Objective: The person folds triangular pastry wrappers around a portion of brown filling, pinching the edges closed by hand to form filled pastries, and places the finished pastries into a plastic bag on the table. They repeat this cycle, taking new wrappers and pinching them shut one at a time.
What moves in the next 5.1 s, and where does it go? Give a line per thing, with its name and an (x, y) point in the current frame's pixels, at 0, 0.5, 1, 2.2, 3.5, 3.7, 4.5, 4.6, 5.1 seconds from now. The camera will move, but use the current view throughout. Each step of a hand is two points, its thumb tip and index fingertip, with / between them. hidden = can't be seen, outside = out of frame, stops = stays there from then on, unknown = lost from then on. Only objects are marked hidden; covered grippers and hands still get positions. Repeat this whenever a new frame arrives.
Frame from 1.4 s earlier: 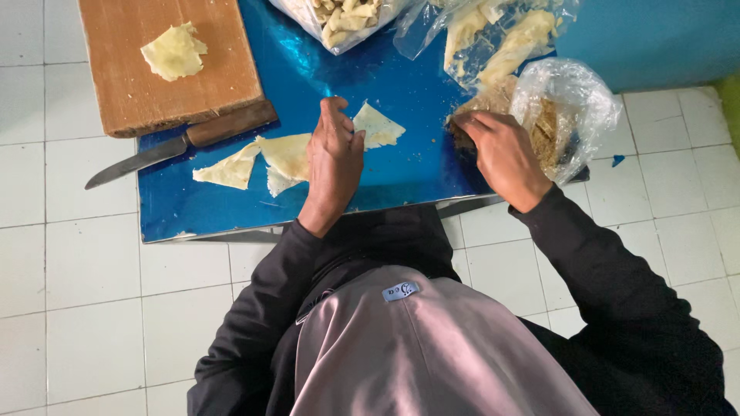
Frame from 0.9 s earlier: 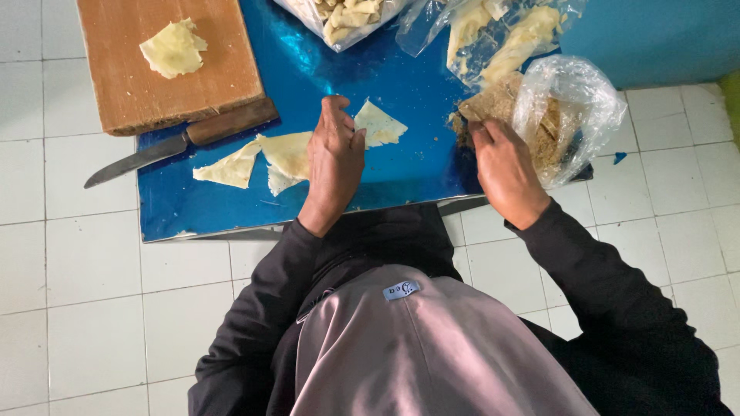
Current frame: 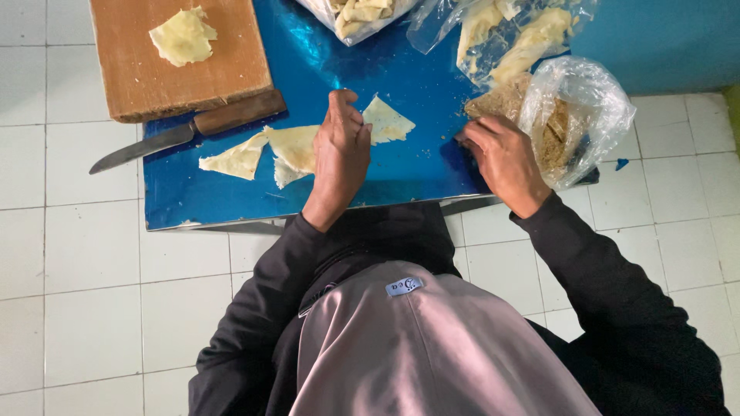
triangular pastry wrapper: (386, 121) (386, 121) (386, 121) (387, 121) (384, 113) (386, 112) (383, 112) (389, 109) (386, 106)
left hand: (365, 126)/(352, 95) (362, 129)/(353, 94) (362, 129)/(353, 93) (382, 131)/(376, 98) (379, 119)/(381, 115) (378, 119)/(381, 113) (377, 122)/(382, 105) (377, 120)/(380, 103) (376, 113)/(378, 96)
right hand: (470, 143)/(460, 135) (390, 128)/(384, 122) (390, 121)/(390, 110) (406, 135)/(399, 124) (390, 126)/(395, 119) (390, 124)/(395, 118) (392, 114)/(390, 104) (394, 115)/(392, 102) (397, 111)/(394, 96)

